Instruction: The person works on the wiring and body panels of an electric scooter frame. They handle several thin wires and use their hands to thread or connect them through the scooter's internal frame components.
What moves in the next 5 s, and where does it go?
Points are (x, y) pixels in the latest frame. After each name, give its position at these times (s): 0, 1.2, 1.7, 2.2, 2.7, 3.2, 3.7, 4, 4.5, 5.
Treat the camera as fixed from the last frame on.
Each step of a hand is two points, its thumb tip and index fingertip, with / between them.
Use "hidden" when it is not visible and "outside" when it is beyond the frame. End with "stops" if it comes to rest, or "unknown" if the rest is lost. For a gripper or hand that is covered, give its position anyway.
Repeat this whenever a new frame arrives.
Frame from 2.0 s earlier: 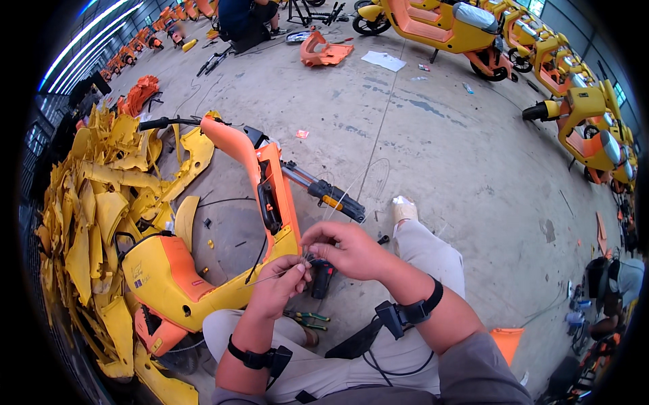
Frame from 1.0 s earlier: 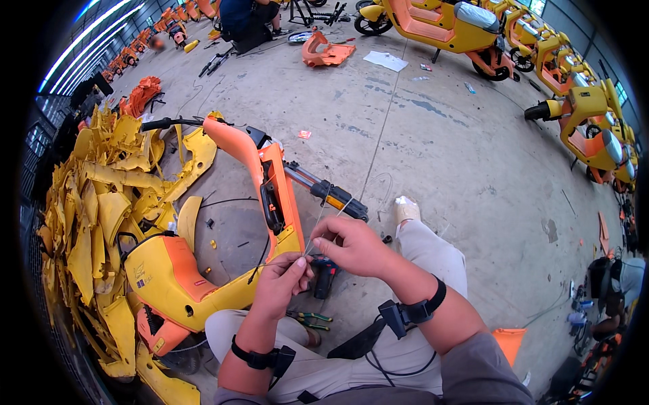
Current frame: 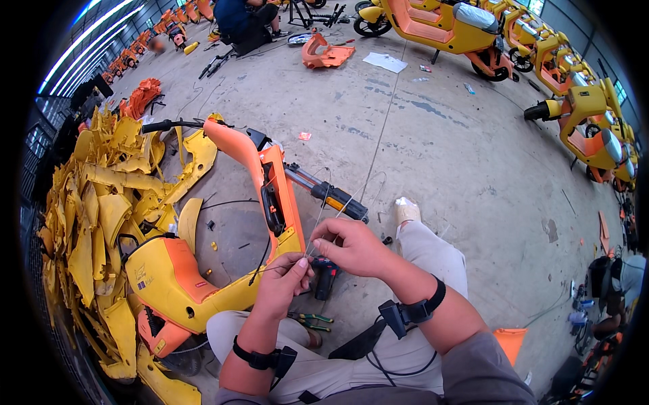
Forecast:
thin steel wire: (343, 209) (369, 215) (374, 202) (351, 193) (331, 205) (340, 205) (339, 205) (352, 212) (347, 193) (356, 198)
left hand: (304, 260)/(309, 260) (289, 252)/(296, 250) (301, 235)/(304, 239) (289, 230)/(290, 232) (279, 236)/(286, 231) (297, 251)/(302, 245) (295, 251)/(299, 244) (279, 247)/(283, 242) (285, 231)/(285, 230) (284, 236)/(286, 234)
right hand: (320, 245)/(319, 238) (309, 253)/(311, 245) (316, 239)/(319, 233) (303, 234)/(301, 227) (297, 236)/(298, 232) (311, 244)/(311, 238) (307, 243)/(307, 237) (298, 245)/(300, 237) (305, 225)/(307, 217) (306, 222)/(310, 213)

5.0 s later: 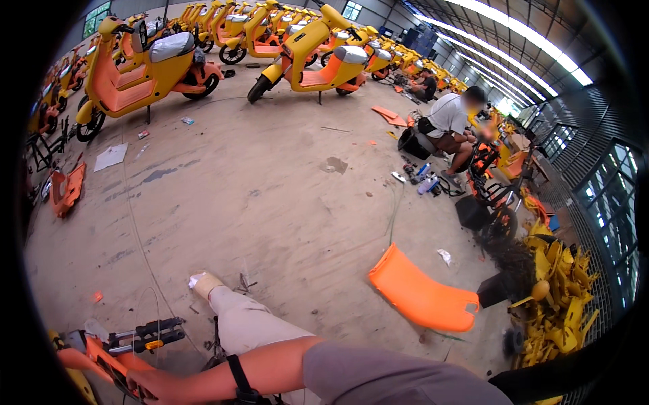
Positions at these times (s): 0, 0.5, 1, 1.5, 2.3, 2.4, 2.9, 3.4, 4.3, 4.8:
thin steel wire: (147, 342) (141, 344) (141, 341) (125, 364) (135, 377) (135, 376) (138, 374) (136, 375) (137, 374) (141, 346)
left hand: outside outside (158, 402)/(155, 396) outside/(163, 403) outside outside outside/(166, 402) outside/(166, 402) outside outside
right hand: (146, 396)/(140, 389) outside/(140, 401) (151, 400)/(143, 390) (143, 392)/(139, 384) (140, 389)/(124, 362) (140, 388)/(124, 362) unknown

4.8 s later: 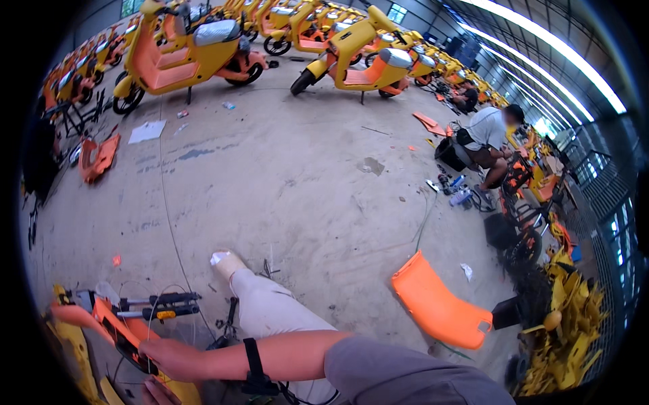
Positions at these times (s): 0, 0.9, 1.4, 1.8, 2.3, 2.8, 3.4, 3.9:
thin steel wire: (152, 314) (150, 299) (151, 296) (150, 295) (148, 300) (133, 286) (131, 292) (139, 321)
left hand: (148, 382)/(151, 379) (147, 358)/(150, 359) (149, 356)/(149, 355) (138, 359)/(148, 359) (136, 358)/(141, 361) (131, 361)/(143, 359) (118, 371)/(126, 362) (139, 367)/(141, 360)
right hand: (152, 360)/(148, 355) (157, 360)/(153, 352) (148, 353)/(147, 347) (142, 343)/(142, 337) (140, 354)/(136, 353) (128, 327)/(129, 325) (131, 334)/(132, 335) (136, 318)/(133, 324)

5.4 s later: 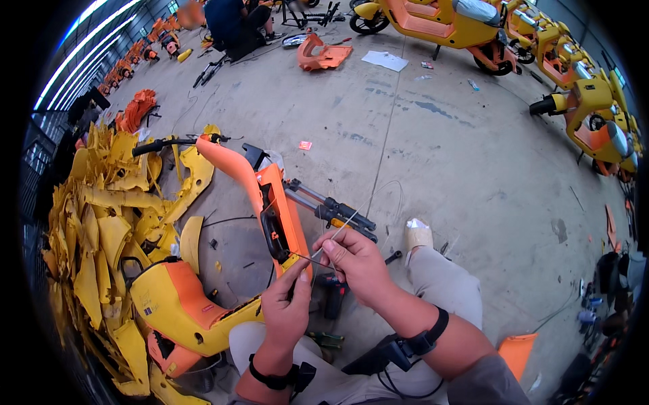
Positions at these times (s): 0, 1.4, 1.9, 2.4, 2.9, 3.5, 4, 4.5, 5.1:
thin steel wire: (341, 229) (344, 219) (345, 223) (344, 226) (327, 221) (314, 226) (307, 224) (310, 224) (305, 213)
left hand: (304, 277)/(304, 260) (307, 277)/(306, 268) (306, 276)/(302, 271) (305, 277)/(302, 271) (316, 284)/(318, 280) (309, 291)/(315, 288) (308, 296)/(310, 291) (314, 291)/(315, 286) (314, 292)/(310, 290)
right hand: (328, 242)/(319, 244) (314, 262)/(312, 263) (313, 262)/(314, 263) (313, 261)/(315, 264) (320, 270)/(321, 272) (313, 272)/(308, 275) (309, 278)/(310, 278) (317, 275)/(315, 275) (315, 276)/(316, 274)

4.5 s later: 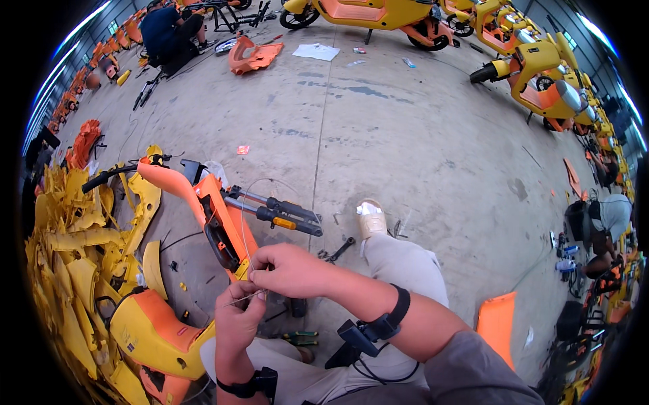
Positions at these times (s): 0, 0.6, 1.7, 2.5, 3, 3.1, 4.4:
thin steel wire: (243, 228) (238, 218) (236, 215) (236, 215) (234, 212) (234, 211) (240, 209)

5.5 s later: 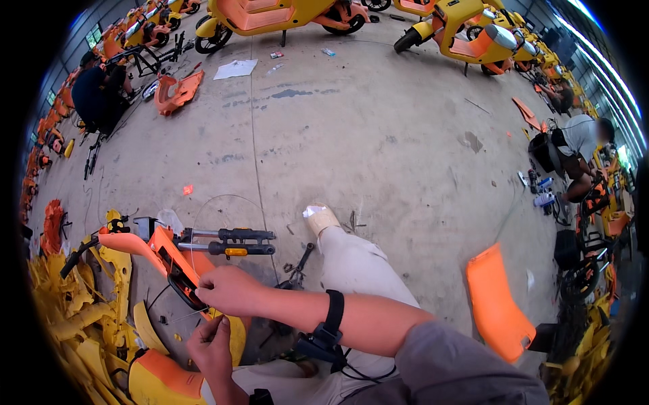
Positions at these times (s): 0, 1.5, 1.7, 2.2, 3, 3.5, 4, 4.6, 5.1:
thin steel wire: (192, 248) (194, 259) (197, 256) (208, 258) (206, 261) (194, 275) (176, 262) (200, 276) (208, 274)
left hand: (221, 320)/(222, 320) (191, 315)/(199, 310) (192, 315)/(195, 307) (202, 313)/(201, 306) (206, 316)/(205, 308) (216, 317)/(212, 313) (221, 320)/(219, 316) (232, 318)/(229, 316) (161, 340)/(173, 323)
right hand: (201, 291)/(208, 292) (190, 298)/(195, 306) (192, 292)/(196, 296) (199, 285)/(201, 290) (202, 285)/(203, 293) (206, 302)/(208, 300) (206, 306)/(209, 306) (211, 296)/(216, 293) (200, 275)/(200, 288)

